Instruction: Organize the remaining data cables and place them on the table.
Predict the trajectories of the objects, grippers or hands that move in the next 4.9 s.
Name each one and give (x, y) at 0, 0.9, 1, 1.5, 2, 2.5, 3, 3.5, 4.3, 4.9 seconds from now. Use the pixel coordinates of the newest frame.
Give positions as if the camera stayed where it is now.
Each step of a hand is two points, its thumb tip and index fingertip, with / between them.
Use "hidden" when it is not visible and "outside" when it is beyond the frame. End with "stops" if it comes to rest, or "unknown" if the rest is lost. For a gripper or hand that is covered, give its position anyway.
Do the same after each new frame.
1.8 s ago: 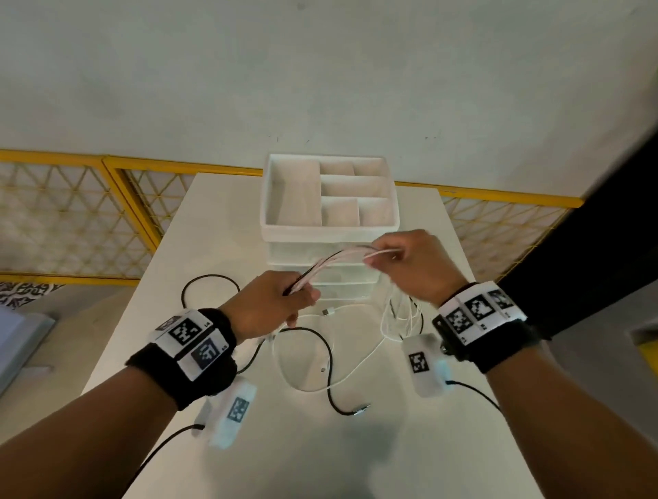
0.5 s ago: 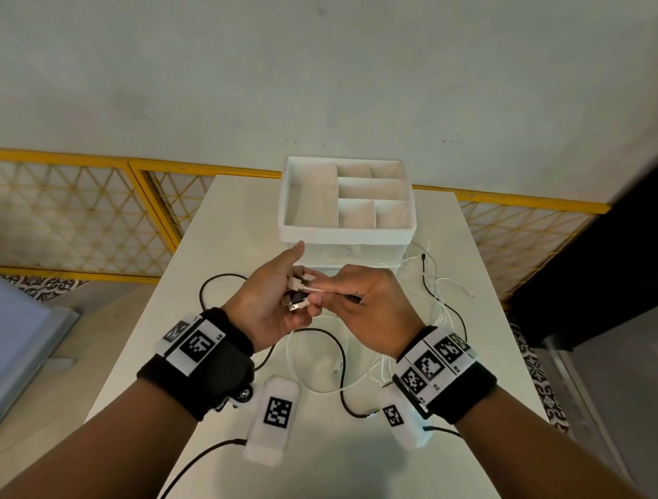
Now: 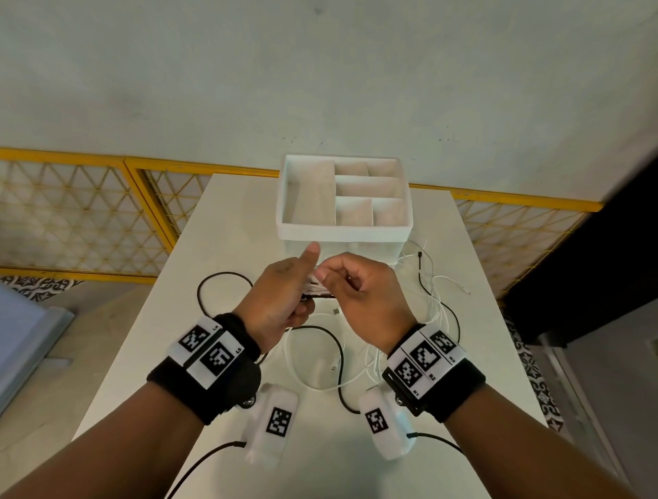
bundle of white and black data cables: (318, 288) (314, 276) (318, 282) (347, 289) (357, 322) (358, 296) (368, 314) (363, 318) (361, 316) (347, 317)
white data cable: (311, 388) (311, 388) (311, 388) (311, 388) (310, 388) (350, 256) (388, 232) (399, 250) (404, 231) (362, 270)
left hand: (317, 245)/(320, 276) (298, 260)/(310, 271) (308, 258)/(313, 286) (333, 272)/(318, 315) (291, 261)/(274, 283) (324, 237)/(337, 249) (317, 270)/(303, 297) (291, 283)/(288, 304) (289, 274)/(277, 296) (269, 271)/(268, 296)
right hand: (319, 269)/(315, 275) (314, 276)/(311, 285) (315, 281)/(319, 299) (331, 298)/(338, 285) (353, 391)/(344, 386) (366, 226)/(356, 212) (464, 189)/(471, 176) (445, 200)/(439, 179) (485, 169)/(505, 121) (435, 244)/(434, 247)

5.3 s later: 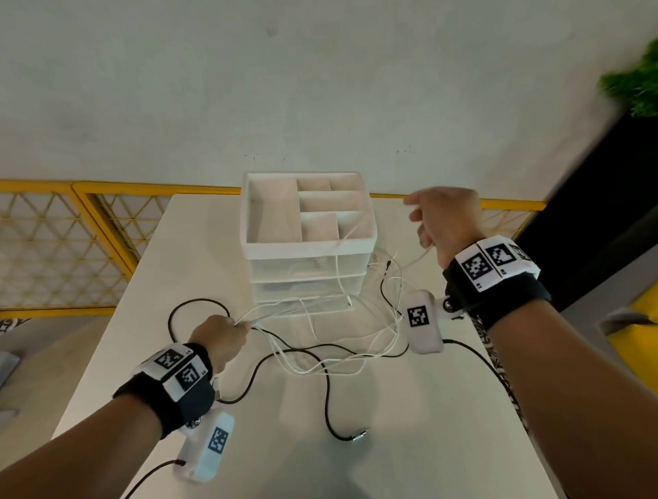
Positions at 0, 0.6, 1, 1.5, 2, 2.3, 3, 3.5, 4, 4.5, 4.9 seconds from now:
bundle of white and black data cables: (334, 345) (343, 340) (342, 312) (315, 280) (321, 326) (315, 324) (327, 334) (323, 318) (325, 338) (324, 322) (308, 297)
white data cable: (347, 296) (394, 314) hidden hidden hidden hidden hidden hidden hidden hidden hidden
black data cable with metal plug: (265, 359) (265, 359) (265, 359) (265, 359) (265, 359) (252, 370) (313, 281) (293, 276) (337, 249) (301, 321) hidden
left hand: (244, 323)/(241, 346) (271, 283)/(259, 319) (278, 253)/(280, 285) (269, 314)/(271, 334) (238, 317)/(224, 333) (231, 311)/(213, 320) (252, 318)/(245, 345) (295, 308)/(283, 325) (255, 329)/(238, 348) (259, 301)/(247, 327) (309, 304)/(306, 314)
right hand: (427, 207)/(403, 203) (427, 224)/(425, 198) (381, 228)/(401, 220) (350, 263)/(353, 265) (315, 395)/(331, 383) (317, 382)/(323, 376) (411, 249)/(411, 240) (315, 261)/(317, 259) (398, 175)/(401, 178) (396, 307)/(382, 282) (301, 315)/(289, 281)

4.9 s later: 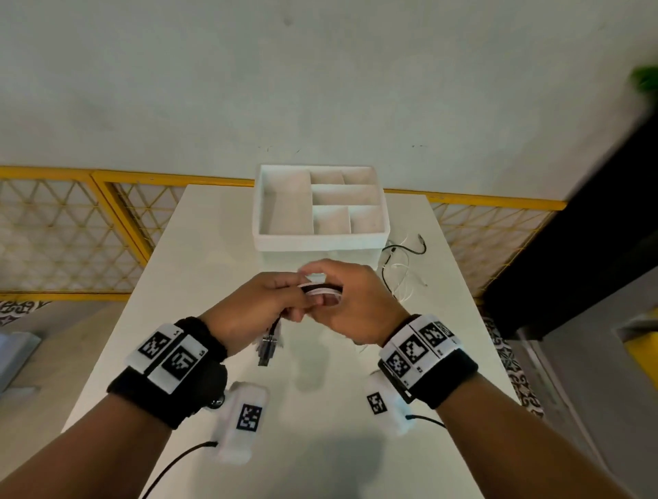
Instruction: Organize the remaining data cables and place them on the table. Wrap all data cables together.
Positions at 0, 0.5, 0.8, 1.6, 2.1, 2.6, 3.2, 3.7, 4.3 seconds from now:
bundle of white and black data cables: (319, 290) (315, 300) (287, 298) (302, 283) (301, 290) (300, 284) (336, 262) (318, 206) (301, 220)
left hand: (319, 297)/(316, 307) (311, 320)/(310, 325) (280, 252)/(302, 285) (302, 256)/(298, 277) (289, 259)/(296, 280) (271, 258)/(257, 273) (348, 222)/(345, 251) (253, 136)/(227, 173) (191, 154)/(179, 194)
right hand: (311, 307)/(300, 273) (295, 305)/(296, 299) (296, 294)/(288, 279) (310, 281)/(311, 280) (304, 290)/(307, 284) (318, 295)/(331, 305) (315, 265)/(311, 258) (402, 276)/(402, 278) (445, 236)/(445, 230)

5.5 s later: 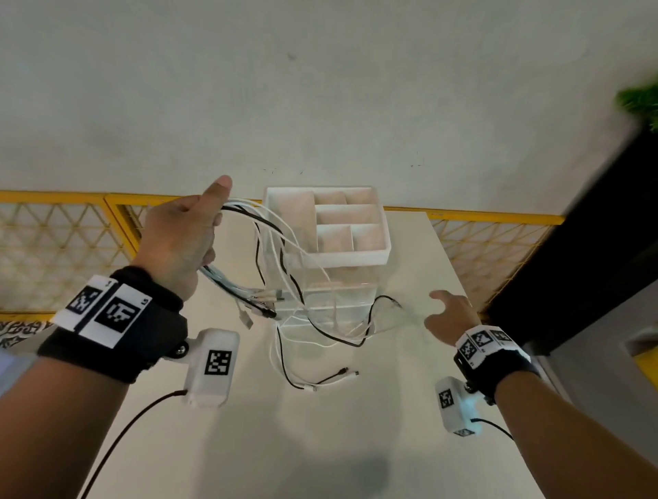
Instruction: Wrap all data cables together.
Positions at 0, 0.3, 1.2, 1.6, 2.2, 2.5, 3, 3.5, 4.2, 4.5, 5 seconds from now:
bundle of white and black data cables: (283, 252) (306, 240) (302, 265) (307, 267) (307, 243) (319, 234) (310, 275) (304, 261) (302, 258) (301, 253) (317, 262)
left hand: (226, 174)/(209, 216) (286, 179)/(280, 235) (299, 252)/(308, 278) (305, 260)/(308, 294) (302, 235)/(307, 258) (314, 235)/(305, 269) (274, 213)/(282, 232) (276, 217)/(288, 232) (276, 203)/(291, 228) (288, 209)/(297, 225) (303, 246)/(291, 291)
right hand: (426, 320)/(423, 299) (319, 273)/(326, 205) (308, 257)/(294, 262) (302, 264)/(309, 273) (314, 240)/(302, 234) (336, 221)/(329, 215) (291, 326)/(277, 252) (288, 305)/(278, 264) (278, 299)/(282, 256) (275, 292)/(284, 242) (311, 277)/(306, 263)

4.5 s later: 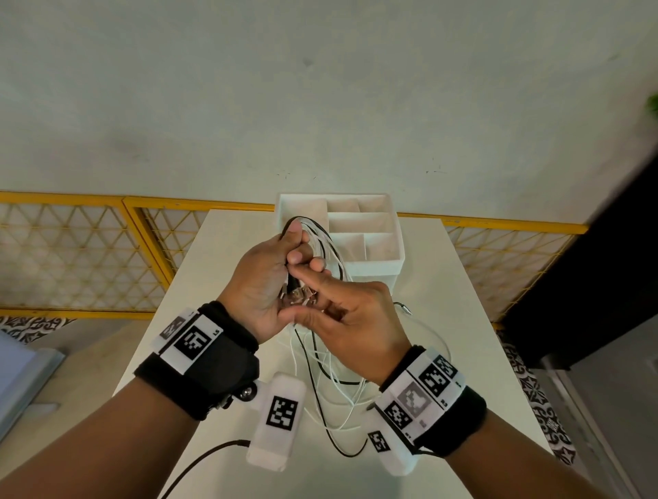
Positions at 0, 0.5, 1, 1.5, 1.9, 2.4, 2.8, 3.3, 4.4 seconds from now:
bundle of white and black data cables: (314, 265) (330, 276) (327, 262) (327, 264) (312, 200) (283, 276) (318, 295) (300, 267) (290, 267)
left hand: (301, 220)/(310, 237) (315, 259)/(302, 305) (311, 241)/(296, 290) (305, 250)/(286, 289) (289, 192)/(323, 235) (262, 206)/(272, 247) (347, 342)/(330, 331) (309, 284)/(308, 299) (311, 223)/(313, 247)
right hand: (286, 306)/(296, 255) (323, 290)/(318, 276) (325, 272)/(311, 246) (349, 262)/(338, 253) (354, 230)/(341, 232) (320, 292)/(308, 272) (330, 331)/(336, 315) (359, 280)/(361, 282) (317, 277)/(313, 243)

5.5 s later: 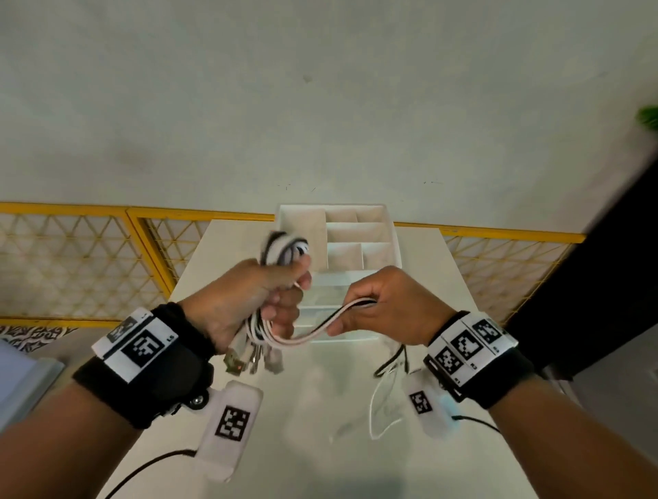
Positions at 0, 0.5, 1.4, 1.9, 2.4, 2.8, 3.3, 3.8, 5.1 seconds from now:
bundle of white and black data cables: (276, 303) (302, 272) (270, 263) (269, 276) (309, 280) (300, 272) (290, 281) (301, 285) (310, 280)
left hand: (312, 257)/(308, 283) (317, 297)/(315, 304) (287, 222)/(288, 234) (297, 230)/(298, 239) (328, 296)/(332, 300) (330, 234)/(333, 258) (314, 253)/(323, 273) (327, 243)/(338, 277) (330, 283)/(341, 272)
right hand: (322, 331)/(346, 323) (349, 269)/(343, 264) (308, 302)/(321, 253) (339, 292)/(336, 319) (335, 268)/(337, 255) (343, 253)/(335, 246) (326, 283)/(301, 279) (332, 268)/(321, 267) (301, 318)/(305, 248)

